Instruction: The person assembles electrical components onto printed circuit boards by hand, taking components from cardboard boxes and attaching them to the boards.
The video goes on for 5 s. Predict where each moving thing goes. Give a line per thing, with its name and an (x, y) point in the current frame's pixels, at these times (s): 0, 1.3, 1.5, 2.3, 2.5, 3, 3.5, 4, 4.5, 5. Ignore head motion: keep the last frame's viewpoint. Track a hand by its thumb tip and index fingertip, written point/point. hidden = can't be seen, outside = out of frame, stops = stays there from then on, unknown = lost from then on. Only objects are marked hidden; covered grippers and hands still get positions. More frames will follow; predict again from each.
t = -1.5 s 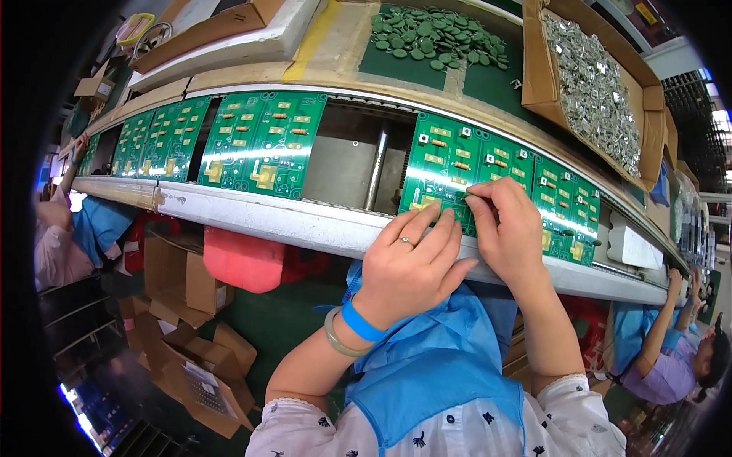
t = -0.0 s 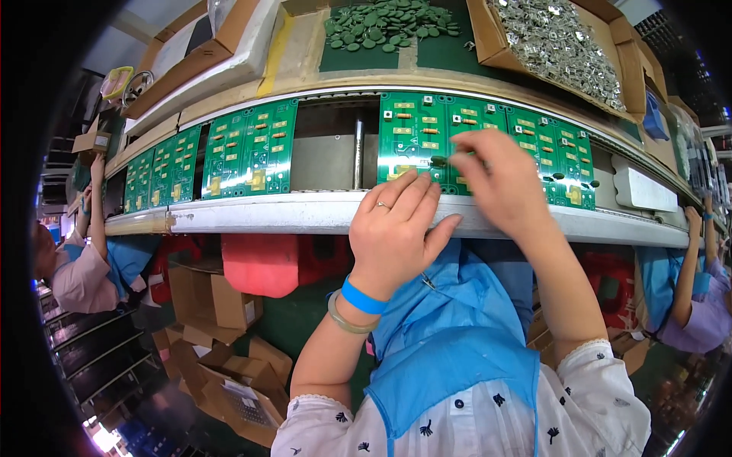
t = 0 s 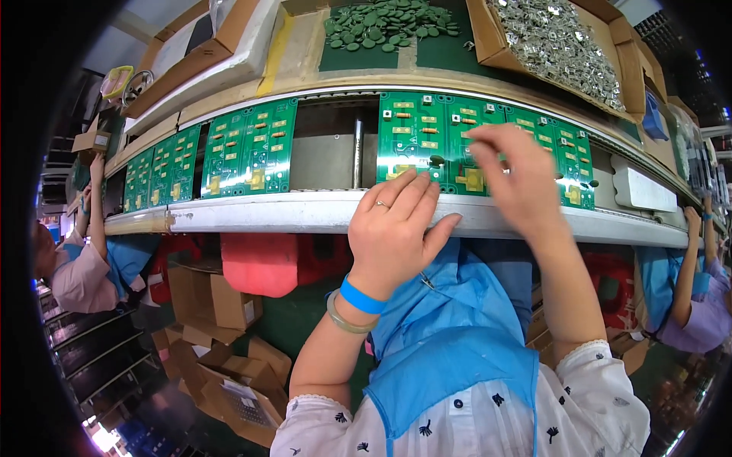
green circuit board panel: (443, 143) (452, 139) (488, 148) (641, 186) (692, 209) stops
green circuit board panel: (558, 160) (558, 160) (584, 168) (678, 209) (731, 207) stops
green circuit board panel: (248, 149) (248, 149) (248, 149) (306, 137) (383, 138) (522, 156) (529, 158) stops
green circuit board panel: (175, 168) (175, 168) (175, 168) (212, 156) (264, 144) (419, 137) stops
small silver metal terminal: hidden hidden hidden hidden hidden hidden hidden (569, 59) (602, 86) (560, 129)
left hand: (452, 214)/(438, 187) (272, 177)/(263, 165) (213, 181)/(202, 179) (245, 175)/(234, 173) (320, 186)/(300, 173) (480, 215)/(462, 186) (526, 55)/(522, 47) (524, 41)/(519, 39) (547, 76)/(554, 74) (544, 73)/(545, 70)
right hand: (477, 153)/(477, 140) (388, 240)/(389, 183) (435, 241)/(443, 185) (626, 213)/(630, 202) (612, 196)/(613, 182) (570, 81)/(566, 76) (547, 74)/(550, 70) (567, 64)/(564, 55) (602, 91)/(597, 76) (560, 134)/(559, 123)

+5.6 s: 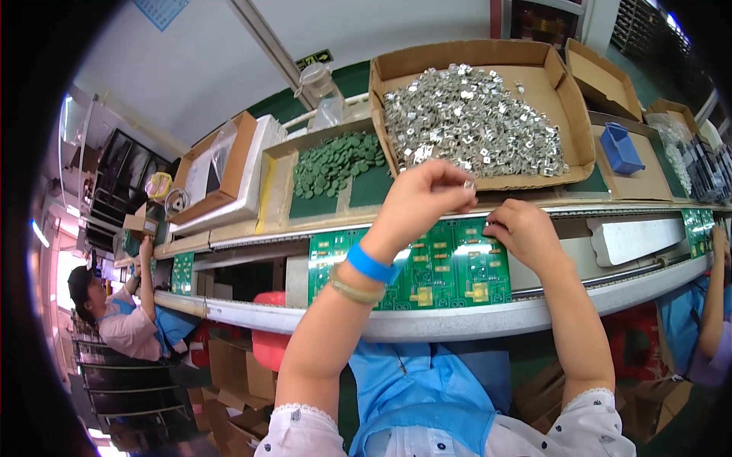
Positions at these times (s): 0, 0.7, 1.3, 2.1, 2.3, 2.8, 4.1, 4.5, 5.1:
small silver metal terminal: (469, 183) (464, 235) (461, 244) (461, 244) (461, 244) (461, 244) hidden hidden hidden
small silver metal terminal: hidden hidden hidden hidden (480, 148) (482, 139) (442, 227) stops
small silver metal terminal: hidden hidden hidden hidden (474, 144) (446, 131) (397, 212) (420, 238) (419, 235)
left hand: (468, 192)/(469, 182) (459, 243)/(464, 229) (463, 212)/(463, 203) (470, 154)/(471, 146) (471, 147)/(470, 144) (441, 128)/(452, 125) (390, 214)/(403, 202) (414, 240)/(428, 230) (413, 237)/(427, 230)
right hand: (488, 231)/(495, 223) (501, 217)/(503, 210) (498, 161)/(499, 155) (482, 159)/(483, 148) (481, 150)/(481, 134) (484, 148)/(481, 136) (447, 230)/(451, 220) (443, 231)/(445, 221) (443, 230)/(444, 220)

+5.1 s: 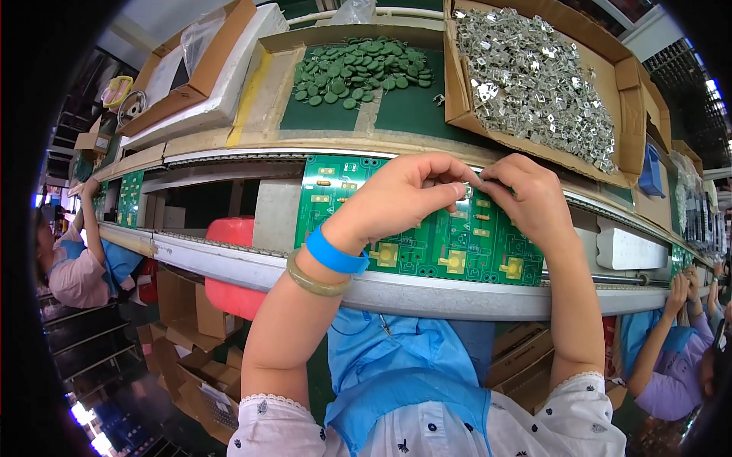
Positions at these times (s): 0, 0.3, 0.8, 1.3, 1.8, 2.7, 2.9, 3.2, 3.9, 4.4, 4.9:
small silver metal terminal: (480, 179) (480, 179) (479, 182) (482, 183) (474, 176) (459, 161) (465, 158) (484, 163) (479, 179) (478, 180) (483, 183)
small silver metal terminal: (468, 190) (469, 191) (468, 189) (468, 189) (462, 191) (450, 164) (453, 163) (449, 158) (444, 185) (445, 193) (445, 195)
left hand: (462, 190)/(476, 186) (465, 190)/(478, 187) (465, 191)/(477, 184) (465, 190)/(476, 184) (460, 190)/(470, 185) (443, 159)/(454, 156) (446, 160)/(457, 161) (438, 153)/(448, 156) (441, 191)/(445, 177) (440, 198)/(444, 187) (439, 202)/(444, 187)
right hand: (486, 189)/(489, 177) (485, 190)/(489, 180) (485, 192)/(486, 180) (490, 191)/(487, 182) (487, 185)/(481, 171) (465, 172)/(464, 153) (466, 172)/(468, 154) (481, 176)/(480, 150) (493, 187)/(484, 176) (496, 192)/(485, 179) (490, 190)/(489, 179)

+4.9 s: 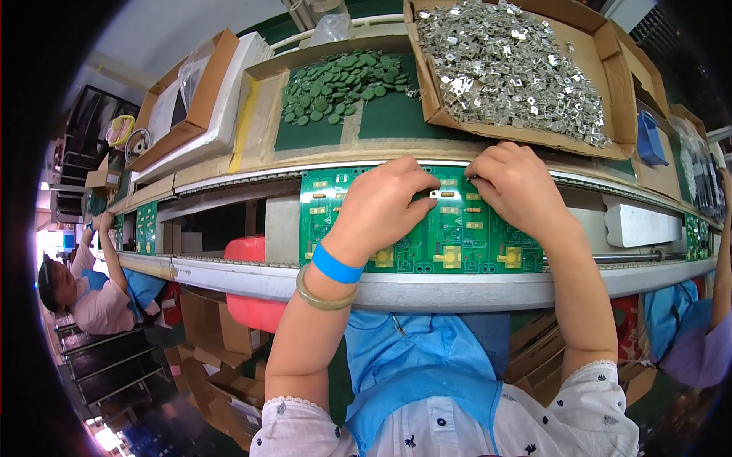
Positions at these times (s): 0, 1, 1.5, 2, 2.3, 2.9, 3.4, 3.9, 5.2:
small silver metal terminal: hidden hidden (538, 93) (431, 148) (418, 151) (411, 157) (411, 175) hidden (412, 175)
left hand: (429, 201)/(433, 186) (509, 93)/(501, 82) (334, 116)/(341, 103) (364, 196)/(366, 184) (366, 198)/(367, 187) (370, 199)/(368, 189) (369, 201)/(367, 189) (437, 142)/(438, 135) (386, 100)/(396, 84)
right hand: (479, 182)/(476, 172) (539, 109)/(539, 104) (537, 101)/(534, 93) (430, 153)/(426, 144) (423, 150)/(418, 141) (416, 167)/(408, 150) (415, 181)/(414, 171) (544, 100)/(543, 94) (452, 125)/(445, 109)

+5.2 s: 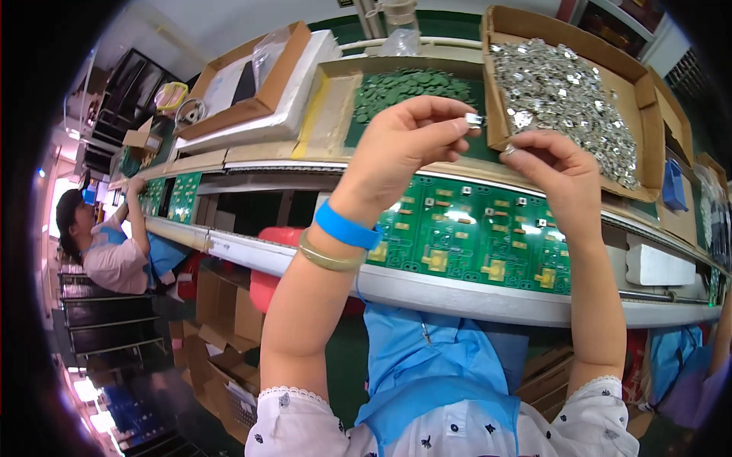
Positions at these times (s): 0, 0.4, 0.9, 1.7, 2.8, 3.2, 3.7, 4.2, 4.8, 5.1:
small silver metal terminal: (474, 120) (360, 170) (369, 193) (372, 198) (366, 197) stops
small silver metal terminal: (509, 149) (404, 186) stops
handful of green disc components: hidden hidden hidden hidden hidden (390, 102) (419, 164) hidden hidden hidden
green disc component: hidden hidden hidden hidden hidden hidden (431, 137) (580, 258) (568, 266) (566, 264)
left hand: (466, 123)/(472, 110) (356, 169)/(366, 154) (367, 198)/(374, 187) (368, 203)/(374, 195) (401, 119)/(395, 119) (380, 91)/(390, 96) (392, 124)/(422, 132) (547, 296)/(545, 291) (545, 305)/(547, 281) (546, 307)/(547, 283)
right hand: (514, 153)/(509, 139) (416, 188)/(413, 180) (415, 188)/(413, 180) (422, 170)/(420, 166) (436, 122)/(440, 118) (435, 123)/(432, 116) (450, 146)/(442, 131) (579, 262)/(579, 250) (573, 268)/(572, 261) (569, 270)/(569, 263)

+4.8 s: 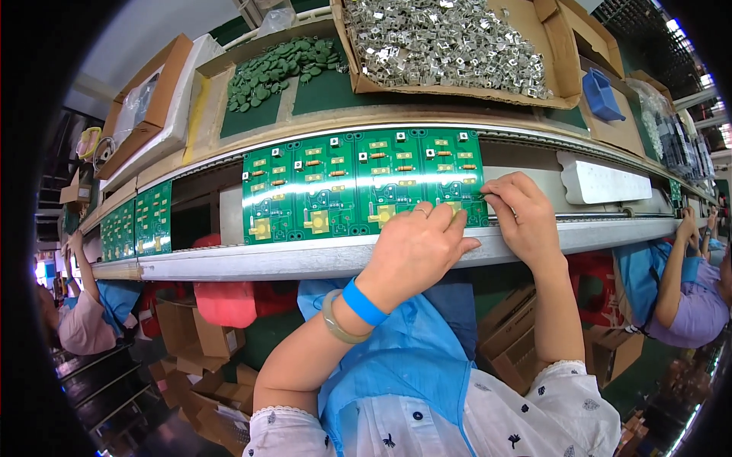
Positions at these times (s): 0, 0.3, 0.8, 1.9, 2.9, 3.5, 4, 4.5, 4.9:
handful of green disc components: hidden hidden hidden hidden hidden hidden (355, 241) (346, 271) (305, 256)
left hand: (467, 245)/(463, 217) (469, 246)/(463, 219) (469, 245)/(465, 220) (417, 247)/(406, 224) (427, 258)/(413, 222) (423, 246)/(412, 216) (299, 204)/(372, 189) (295, 226)/(352, 210) (284, 232)/(328, 231)
right hand: (493, 197)/(489, 190) (489, 199)/(486, 191) (485, 199)/(482, 191) (442, 204)/(432, 192) (435, 213)/(422, 196) (429, 207)/(423, 188) (378, 253)/(365, 238) (363, 279)/(337, 264) (363, 235)/(353, 225)

